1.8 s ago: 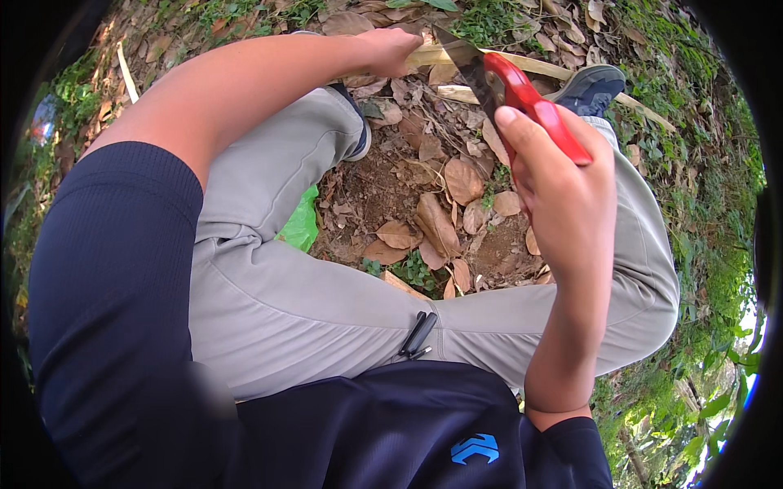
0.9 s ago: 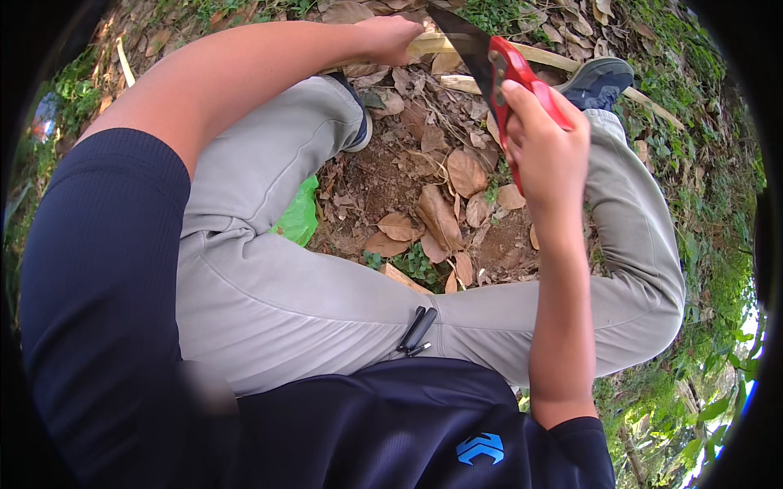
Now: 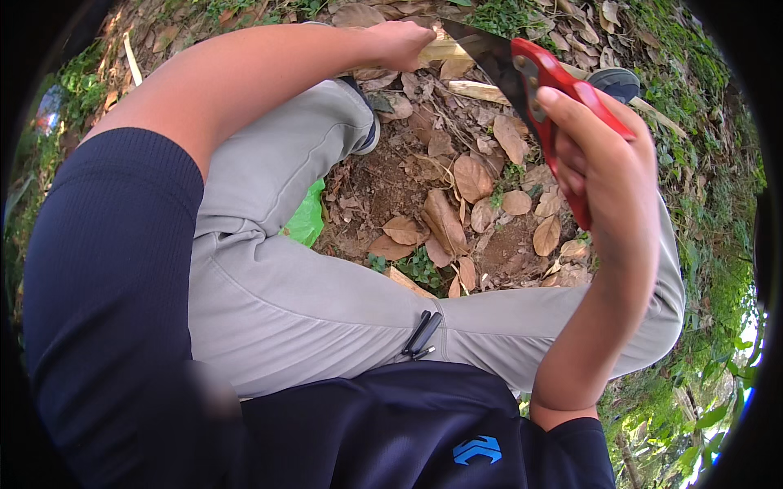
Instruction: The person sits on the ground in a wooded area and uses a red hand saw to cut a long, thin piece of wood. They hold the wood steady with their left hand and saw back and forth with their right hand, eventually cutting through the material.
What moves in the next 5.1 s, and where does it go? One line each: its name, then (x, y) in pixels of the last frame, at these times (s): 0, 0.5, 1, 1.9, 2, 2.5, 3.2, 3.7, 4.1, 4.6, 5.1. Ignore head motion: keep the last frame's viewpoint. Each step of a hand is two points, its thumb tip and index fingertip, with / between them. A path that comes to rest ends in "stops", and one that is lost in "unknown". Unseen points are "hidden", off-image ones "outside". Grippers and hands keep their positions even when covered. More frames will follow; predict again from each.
red-handled hand saw: (526, 83) (511, 74) (523, 114) (553, 92) (550, 91) (507, 139) (559, 115) (505, 122) (491, 133) (508, 141) (519, 139)
left hand: (415, 58)/(432, 38) (418, 58)/(434, 39) (417, 60)/(430, 40) (418, 57)/(432, 39) (419, 58)/(431, 40) (417, 57)/(429, 40) (417, 55)/(423, 46) (411, 52)/(414, 37) (414, 48)/(414, 37) (416, 48)/(410, 41) (417, 53)/(410, 47)
right hand: (553, 91)/(558, 121) (532, 86)/(539, 114) (537, 144)/(541, 166) (594, 100)/(592, 137) (583, 92)/(583, 128) (504, 194)/(506, 208) (592, 148)/(587, 165) (502, 187)/(504, 195) (484, 196)/(489, 209) (517, 197)/(513, 209) (530, 193)/(525, 204)

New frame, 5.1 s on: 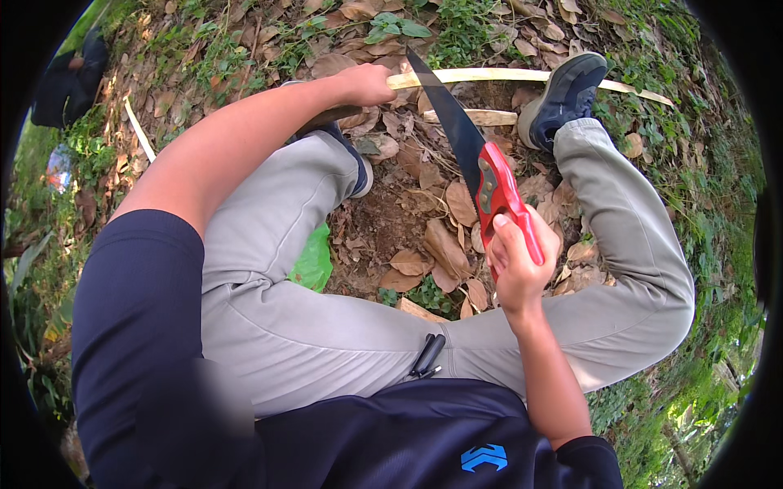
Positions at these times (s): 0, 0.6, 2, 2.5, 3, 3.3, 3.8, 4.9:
red-handled hand saw: (481, 161) (474, 168) (476, 134) (476, 134) (467, 143) (497, 161) (499, 137) (495, 173)
long thin pale wood strip: (406, 79) (407, 80) (410, 76) (412, 79) (412, 82) (412, 81) (411, 80) (414, 97)
left hand: (388, 93)/(382, 88) (388, 92)/(384, 86) (391, 89)/(381, 88) (392, 93)/(387, 85) (393, 94)/(385, 85) (393, 97)/(384, 85) (395, 94)/(387, 83) (400, 116)/(393, 95)
right hand: (500, 210)/(498, 221) (491, 221)/(488, 227) (497, 190)/(498, 203) (497, 193)/(496, 204) (487, 205)/(488, 217) (518, 216)/(515, 223) (535, 180)/(534, 197) (511, 237)/(513, 242)

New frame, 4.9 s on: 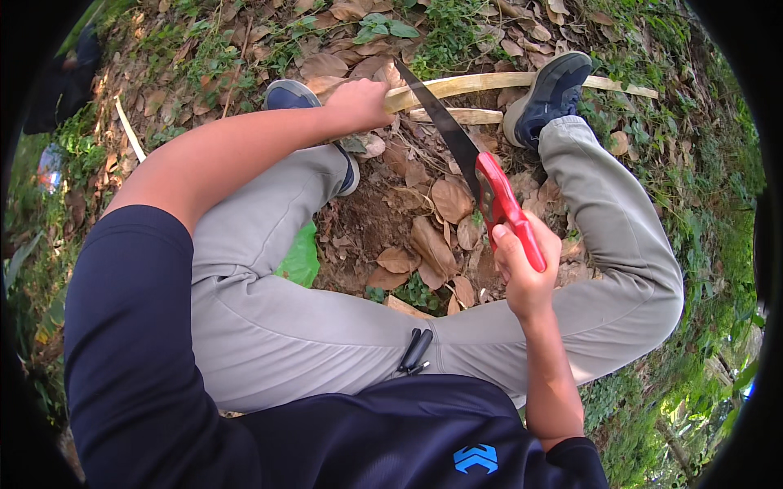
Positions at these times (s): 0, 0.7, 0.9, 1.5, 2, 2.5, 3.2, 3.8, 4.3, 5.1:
red-handled hand saw: (480, 169) (470, 145) (468, 166) (486, 184) (512, 168) (483, 163) (467, 144) (478, 178) (499, 148) (434, 122)
right hand: (496, 231)/(497, 236) (491, 202)/(494, 219) (482, 223)/(485, 234) (504, 253)/(512, 258) (521, 248)/(526, 254) (502, 229)/(502, 230) (491, 203)/(499, 217) (493, 232)/(496, 243) (531, 187)/(535, 208) (443, 176)/(451, 187)

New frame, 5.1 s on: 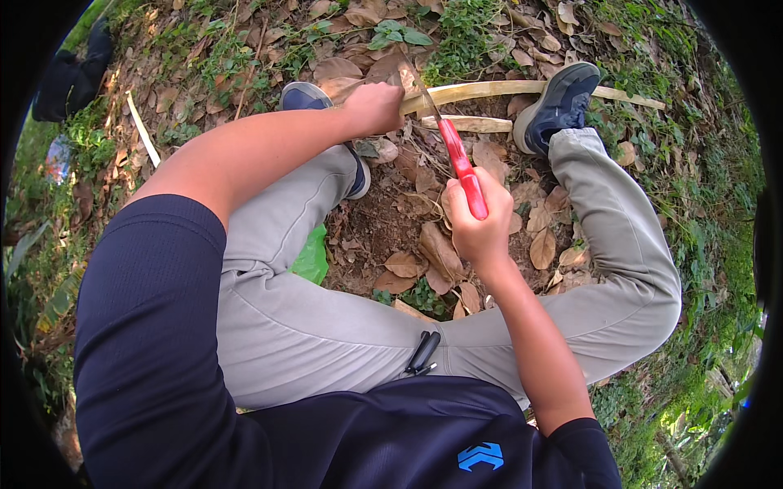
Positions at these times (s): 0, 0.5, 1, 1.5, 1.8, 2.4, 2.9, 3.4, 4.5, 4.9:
red-handled hand saw: (447, 128) (461, 119) (464, 115) (479, 151) (445, 95) (475, 122) (490, 164) (459, 122) (494, 171) (573, 200)
right hand: (454, 182)/(462, 192) (476, 147)/(471, 159) (475, 143)/(480, 167) (500, 206)/(505, 229) (458, 134)/(469, 157) (503, 150)/(505, 171) (510, 208)/(512, 228) (483, 160)/(488, 180) (517, 218)/(517, 232) (588, 264)/(582, 259)

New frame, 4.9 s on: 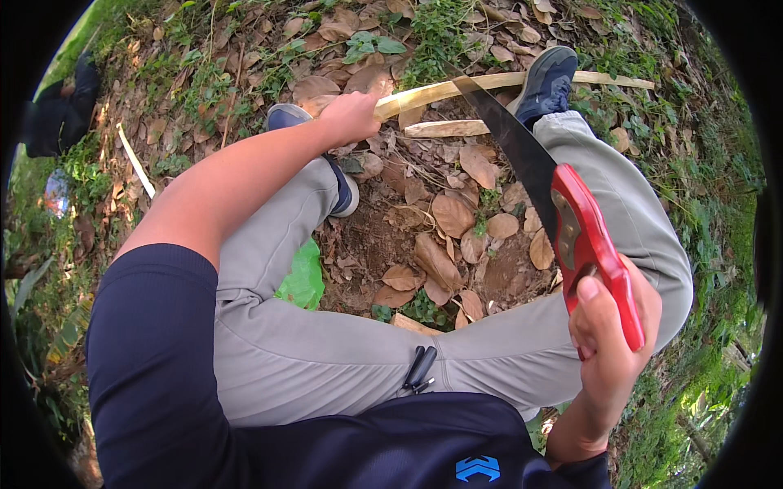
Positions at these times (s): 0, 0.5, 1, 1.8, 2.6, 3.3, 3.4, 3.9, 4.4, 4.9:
red-handled hand saw: (558, 202) (465, 155) (459, 162) (460, 157) (454, 164) (466, 180) (466, 184) (475, 202) (444, 136) (470, 159)
long thin pale wood strip: (398, 104) (392, 99) (380, 100) (383, 90) (391, 102) stops
left hand: (374, 121)/(370, 107) (371, 119)/(368, 100) (364, 123)/(362, 113) (377, 106)/(358, 93) (388, 116)/(373, 105) (389, 118)/(372, 106) (388, 115)/(373, 103) (379, 119)/(368, 102) (378, 121)/(369, 108) (378, 117)/(366, 111)
right hand: (578, 271)/(574, 265) (474, 228)/(489, 249) (473, 232)/(485, 251) (466, 220)/(473, 235) (461, 231)/(468, 245) (476, 252)/(484, 263) (480, 258)/(488, 269) (488, 262)/(489, 271) (461, 190)/(465, 207) (491, 213)/(492, 230)

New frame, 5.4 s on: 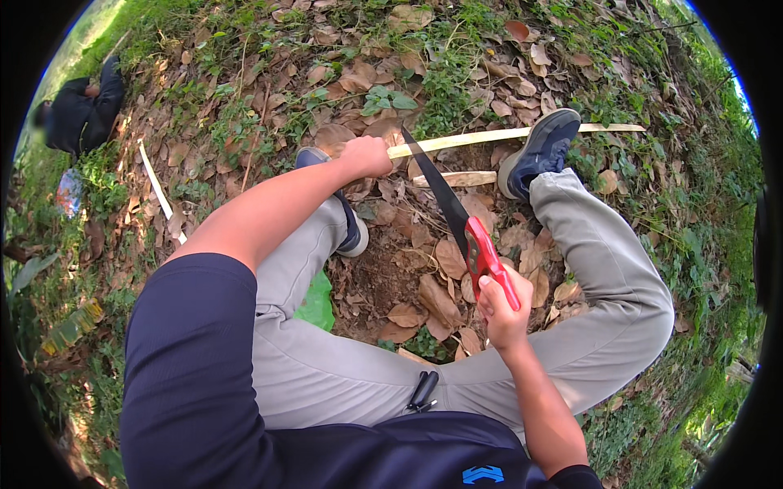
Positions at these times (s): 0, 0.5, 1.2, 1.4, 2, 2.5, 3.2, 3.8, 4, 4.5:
red-handled hand saw: (469, 230) (464, 235) (454, 221) (454, 212) (450, 213) (438, 219) (458, 211) (465, 207) (470, 209) (489, 215)
right hand: (481, 274)/(478, 279) (476, 287)/(482, 298) (462, 277)/(471, 287) (462, 266)/(469, 276) (450, 271)/(461, 281) (433, 284)/(447, 277) (459, 264)/(469, 271) (472, 254)/(477, 261) (480, 259)/(485, 269) (507, 272)/(515, 281)

